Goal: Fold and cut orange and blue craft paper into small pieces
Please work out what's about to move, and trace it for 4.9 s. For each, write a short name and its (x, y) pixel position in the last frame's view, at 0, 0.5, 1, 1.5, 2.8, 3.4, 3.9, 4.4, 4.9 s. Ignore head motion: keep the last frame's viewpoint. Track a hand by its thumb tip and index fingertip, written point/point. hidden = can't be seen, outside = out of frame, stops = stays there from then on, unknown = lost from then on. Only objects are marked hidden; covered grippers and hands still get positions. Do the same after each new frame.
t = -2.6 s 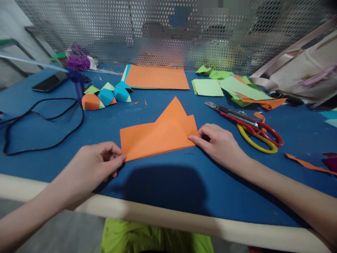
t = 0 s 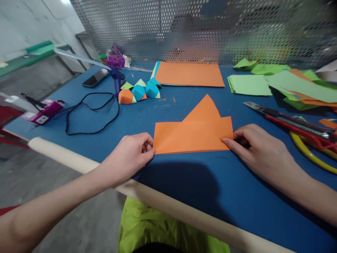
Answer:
red and black utility knife: (292, 122) (292, 122) (292, 122) (292, 122) (292, 122) (292, 122) (292, 122) (292, 122) (285, 119)
left hand: (153, 150)/(152, 153) (151, 148)/(158, 139) (154, 156)/(180, 153) (160, 157)/(183, 153) (189, 190)/(186, 161) (158, 193)/(162, 162) (174, 190)/(178, 161) (153, 188)/(161, 159) (150, 164)/(163, 144)
right hand: (225, 138)/(234, 144) (227, 138)/(230, 138) (238, 136)/(232, 134) (198, 192)/(185, 157) (200, 197)/(189, 153) (233, 184)/(229, 145) (189, 204)/(181, 157) (249, 181)/(240, 154) (288, 129)/(287, 116)

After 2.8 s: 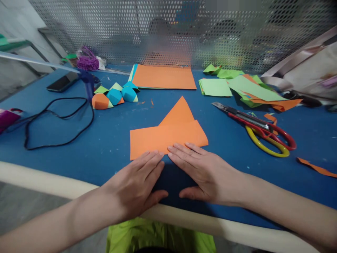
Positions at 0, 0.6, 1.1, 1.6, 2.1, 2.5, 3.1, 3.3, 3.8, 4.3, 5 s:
orange paper sheet: (173, 131) (171, 132) (171, 131) (171, 132) (171, 132) (177, 131) (176, 130) (178, 129) (179, 129) (181, 126) (180, 126)
red and black utility knife: (243, 117) (243, 117) (243, 117) (243, 117) (242, 116) (244, 113) (235, 128) (234, 133) (239, 143) (239, 145) (242, 150)
left hand: (166, 191)/(164, 163) (138, 199)/(141, 168) (153, 193)/(155, 164) (133, 195)/(138, 165) (129, 171)/(140, 150) (158, 141)/(155, 124) (153, 130)/(157, 125) (152, 129)/(158, 126) (152, 129)/(155, 123) (174, 152)/(185, 142) (171, 151)/(182, 141)
right hand: (178, 196)/(167, 155) (205, 178)/(200, 144) (168, 204)/(160, 159) (217, 173)/(209, 150) (244, 125)/(243, 114) (254, 121)/(249, 112) (239, 133)/(234, 124) (239, 136)/(230, 128) (248, 146)/(235, 141) (250, 147)/(236, 141) (259, 156)/(241, 147)

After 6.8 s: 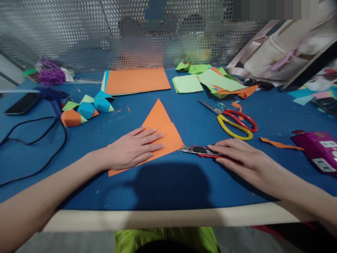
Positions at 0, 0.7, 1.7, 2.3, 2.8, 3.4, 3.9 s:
red and black utility knife: (204, 152) (204, 158) (200, 158) (194, 161) (192, 162) (185, 165) (176, 167)
right hand: (219, 158)/(206, 148) (219, 170)/(209, 159) (215, 168)/(202, 159) (211, 172)/(197, 162) (207, 172)/(193, 163) (199, 174)/(188, 166) (191, 176)/(180, 167)

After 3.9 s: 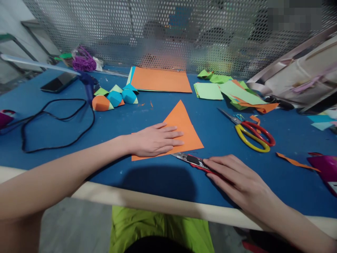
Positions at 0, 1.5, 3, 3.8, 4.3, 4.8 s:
orange paper strip: hidden hidden hidden hidden (184, 108) (248, 92)
red and black utility knife: (197, 162) (181, 163) (157, 173) (208, 149) (235, 136) (235, 136)
left hand: (171, 149)/(181, 144) (164, 144)/(175, 140) (164, 145)/(175, 140) (165, 155)/(171, 136) (163, 132)/(172, 109) (161, 138)/(167, 129)
right hand: (211, 173)/(202, 163) (197, 174)/(186, 165) (178, 180)/(164, 174) (194, 134)/(189, 124) (202, 108)/(204, 112) (258, 91)/(261, 89)

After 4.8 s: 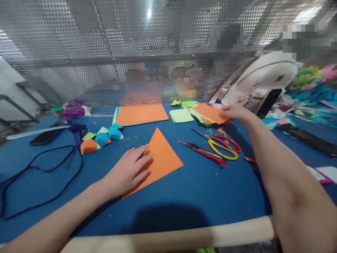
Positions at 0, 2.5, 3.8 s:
orange paper sheet: (158, 159) (145, 147) (154, 177)
left hand: (147, 169)/(151, 159) (126, 150)/(122, 149) (115, 197)/(132, 189)
right hand: (217, 112)/(219, 110) (164, 164)/(157, 161) (180, 179)/(170, 176)

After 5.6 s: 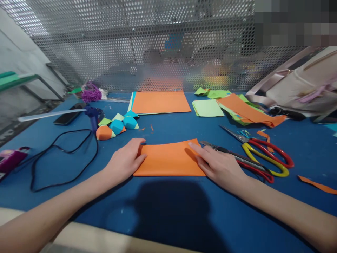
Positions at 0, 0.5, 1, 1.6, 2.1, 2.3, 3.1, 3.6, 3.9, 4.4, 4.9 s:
orange paper sheet: (168, 160) (169, 160) (171, 159) (175, 155) (177, 154) (176, 156) (176, 162) (178, 166) (177, 167) (166, 165) (165, 160)
left hand: (144, 153)/(145, 143) (145, 154)/(144, 145) (147, 152)/(143, 148) (146, 142)/(138, 146) (147, 151)/(140, 156) (144, 156)/(135, 160) (151, 161)/(145, 165) (150, 168)/(143, 172) (147, 164)/(142, 168) (135, 150)/(134, 152) (134, 145)/(135, 142)
right hand: (199, 155)/(190, 146) (199, 157)/(192, 154) (200, 158)/(194, 155) (204, 150)/(203, 137) (208, 151)/(210, 157) (207, 154)/(225, 168) (208, 141)/(204, 143) (188, 148)/(184, 140) (186, 145)/(189, 148) (179, 148)/(181, 151) (178, 146)/(180, 147)

